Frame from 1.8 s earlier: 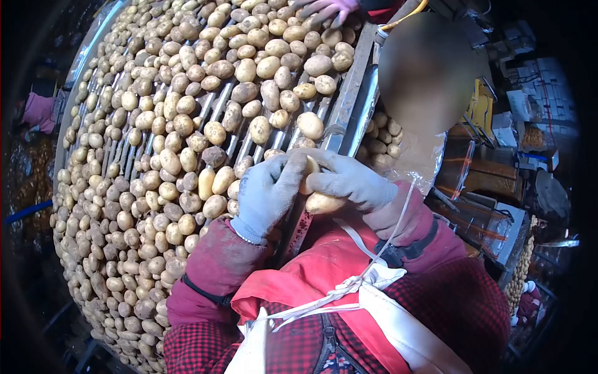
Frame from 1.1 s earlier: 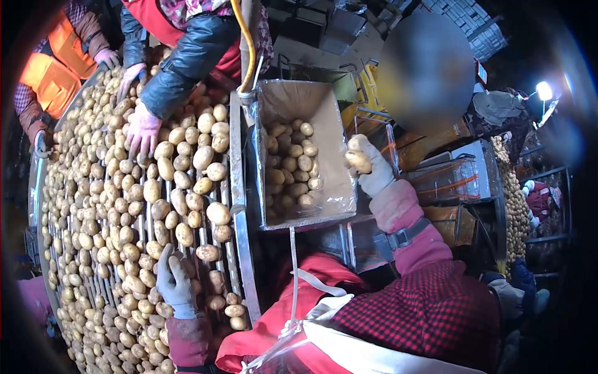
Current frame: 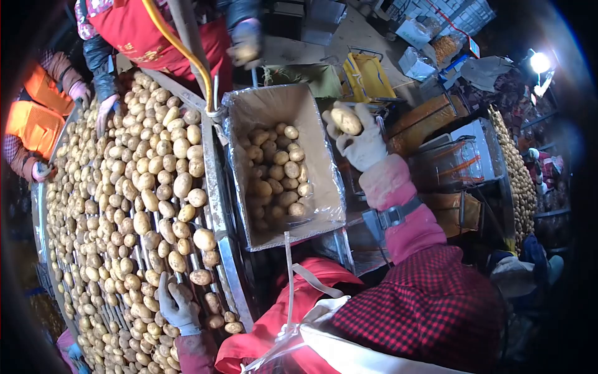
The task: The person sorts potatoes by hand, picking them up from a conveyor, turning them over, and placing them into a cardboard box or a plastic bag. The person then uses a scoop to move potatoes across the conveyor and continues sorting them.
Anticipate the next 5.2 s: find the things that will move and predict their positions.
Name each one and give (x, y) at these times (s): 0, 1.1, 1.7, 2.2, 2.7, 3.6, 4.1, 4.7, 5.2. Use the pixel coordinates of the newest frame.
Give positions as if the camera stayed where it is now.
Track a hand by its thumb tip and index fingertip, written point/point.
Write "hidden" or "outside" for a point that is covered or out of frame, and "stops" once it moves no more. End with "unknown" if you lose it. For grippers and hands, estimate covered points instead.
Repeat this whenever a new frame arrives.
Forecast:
left hand: (170, 285)/(163, 274) (180, 288)/(171, 277) (185, 283)/(173, 272) (188, 313)/(177, 299) outside outside outside (118, 300)/(102, 305) outside
right hand: (361, 108)/(342, 106) (229, 211)/(220, 203) (201, 270)/(188, 262) (191, 275)/(178, 264) (198, 302)/(182, 301) (171, 298)/(177, 295) stops

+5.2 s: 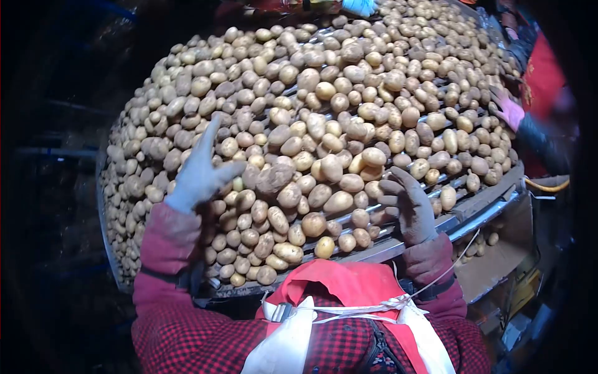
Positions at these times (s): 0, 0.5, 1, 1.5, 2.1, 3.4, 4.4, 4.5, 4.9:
round pale potato: hidden hidden (340, 199) (340, 199) (340, 199) (390, 220) (400, 218) (395, 221) (388, 208)
long dirt-speckled potato: (275, 178) (304, 179) (324, 170) (343, 163) (343, 163) (375, 156) (405, 167) (405, 166) (392, 164)
left hand: (245, 168)/(220, 119) (289, 204)/(287, 155) (373, 114)/(389, 79) (321, 65)/(310, 58) (327, 111)/(325, 85) (385, 163)/(385, 145) (418, 181)/(420, 152) (416, 166)/(418, 149) (397, 162)/(399, 149)
right hand: (410, 179)/(393, 171) (413, 177)/(394, 171) (418, 175)/(396, 171) (420, 175)/(397, 170) (418, 178)/(398, 166) (406, 193)/(388, 177) (414, 184)/(389, 182) (409, 185)/(383, 185) (394, 183)/(392, 164)

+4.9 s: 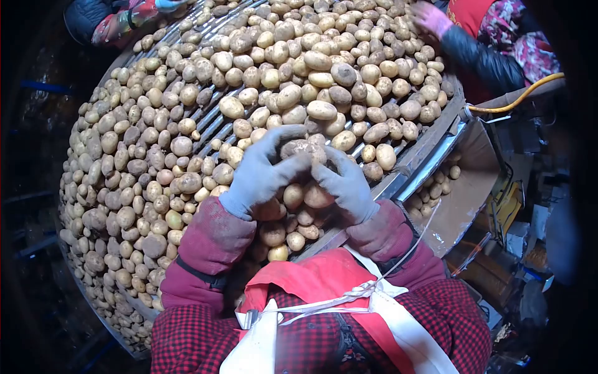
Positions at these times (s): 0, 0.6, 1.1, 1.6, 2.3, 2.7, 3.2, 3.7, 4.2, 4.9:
round pale potato: (320, 194) (293, 194) (318, 191) (328, 180) (350, 200) (464, 241) hidden hidden hidden hidden
long dirt-speckled potato: (303, 151) (309, 156) (305, 152) (305, 155) (346, 167) (474, 220) hidden hidden hidden hidden
large muddy potato: (242, 41) (242, 41) (244, 56) (247, 75) (303, 129) (287, 141) (328, 162) (323, 182) (325, 165) (319, 166)
left hand: (305, 150)/(305, 133) (299, 129)/(303, 135) (256, 49)/(238, 30) (250, 89)/(236, 55) (268, 126)/(305, 123) (265, 133)/(286, 131) (320, 186)/(309, 133) (332, 202)/(336, 166) (324, 165)/(324, 144) (329, 177)/(312, 135)
right hand: (312, 170)/(307, 150) (308, 170)/(312, 146) (318, 165)/(306, 139) (311, 173)/(308, 139) (369, 170)/(339, 169) (479, 231)/(475, 218) (466, 206)/(470, 176) (336, 154)/(308, 157) (331, 138)/(325, 137) (334, 137)/(314, 143)

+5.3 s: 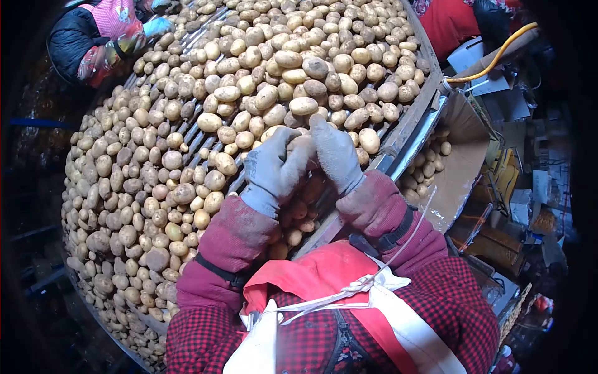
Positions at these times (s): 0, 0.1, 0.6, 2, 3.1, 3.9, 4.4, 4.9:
round tan potato: hidden hidden hidden (258, 206) (259, 193) (350, 217) (357, 236) (462, 226)
round tan potato: hidden hidden hidden (269, 231) (269, 231) (271, 220) (347, 212) (478, 210)
left hand: (306, 143)/(300, 140) (296, 133)/(297, 141) (308, 159)/(285, 117) (217, 151)/(228, 142) (201, 231)/(197, 218) (278, 234)/(266, 195) (349, 243)/(354, 190) (349, 218)/(360, 183)
right hand: (312, 124)/(305, 130) (307, 125)/(303, 128) (315, 118)/(295, 124) (480, 208)/(485, 208) (251, 192)/(239, 186) (356, 201)/(332, 202) (363, 215)/(329, 203) (463, 223)/(472, 208)

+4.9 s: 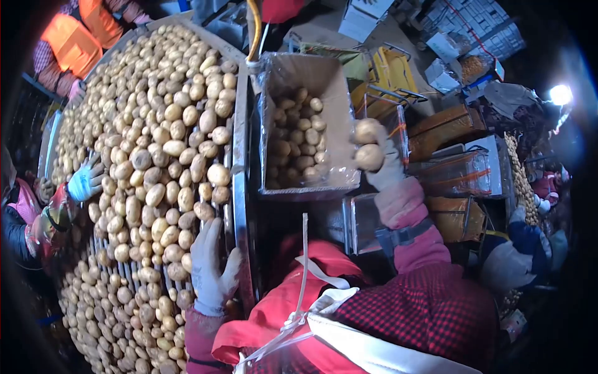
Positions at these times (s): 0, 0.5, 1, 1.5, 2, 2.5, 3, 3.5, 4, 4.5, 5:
pale oval potato: hidden hidden hidden hidden hidden hidden hidden (203, 300) (210, 282) stops
left hand: (235, 254)/(217, 223) (246, 261)/(232, 235) (201, 337)/(175, 328) outside (198, 355)/(174, 358) (178, 309)/(148, 307) (148, 331)/(133, 324) (140, 338)/(128, 332) (133, 325)/(125, 326) stops
right hand: (361, 158)/(360, 136) (379, 125)/(383, 120) (266, 182)/(263, 158) (200, 362)/(174, 359) (211, 355)/(195, 355) (172, 298)/(156, 290) (175, 292)/(160, 280) (182, 284)/(179, 293) (192, 255)/(181, 267) (193, 252)/(181, 271) (191, 252)/(183, 272)

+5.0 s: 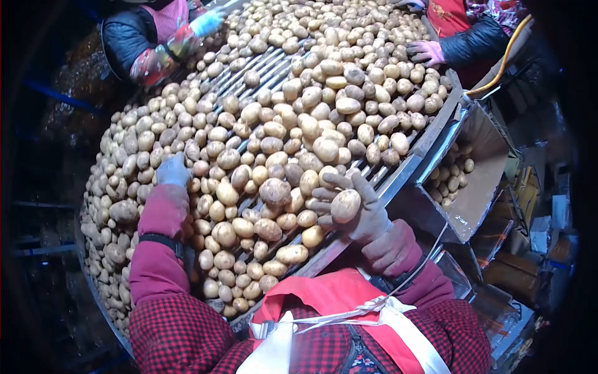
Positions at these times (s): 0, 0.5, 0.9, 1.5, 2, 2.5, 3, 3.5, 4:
pale oval potato: (346, 206) (345, 209) (360, 215) (439, 282) hidden hidden hidden hidden hidden
left hand: (190, 171)/(181, 162) (204, 151)/(200, 144) (334, 203)/(353, 178) (295, 212)/(297, 172) (261, 254)/(245, 208) (318, 166)/(317, 120) (322, 72)/(324, 46) (236, 123)/(229, 95) (225, 147)/(218, 128)
right hand: (360, 169)/(323, 177) (354, 176)/(323, 178) (368, 186)/(338, 170) (456, 269)/(460, 263) (323, 230)/(322, 192) (331, 157)/(322, 117) (340, 70)/(339, 42) (280, 127)/(267, 108) (303, 90)/(295, 77)

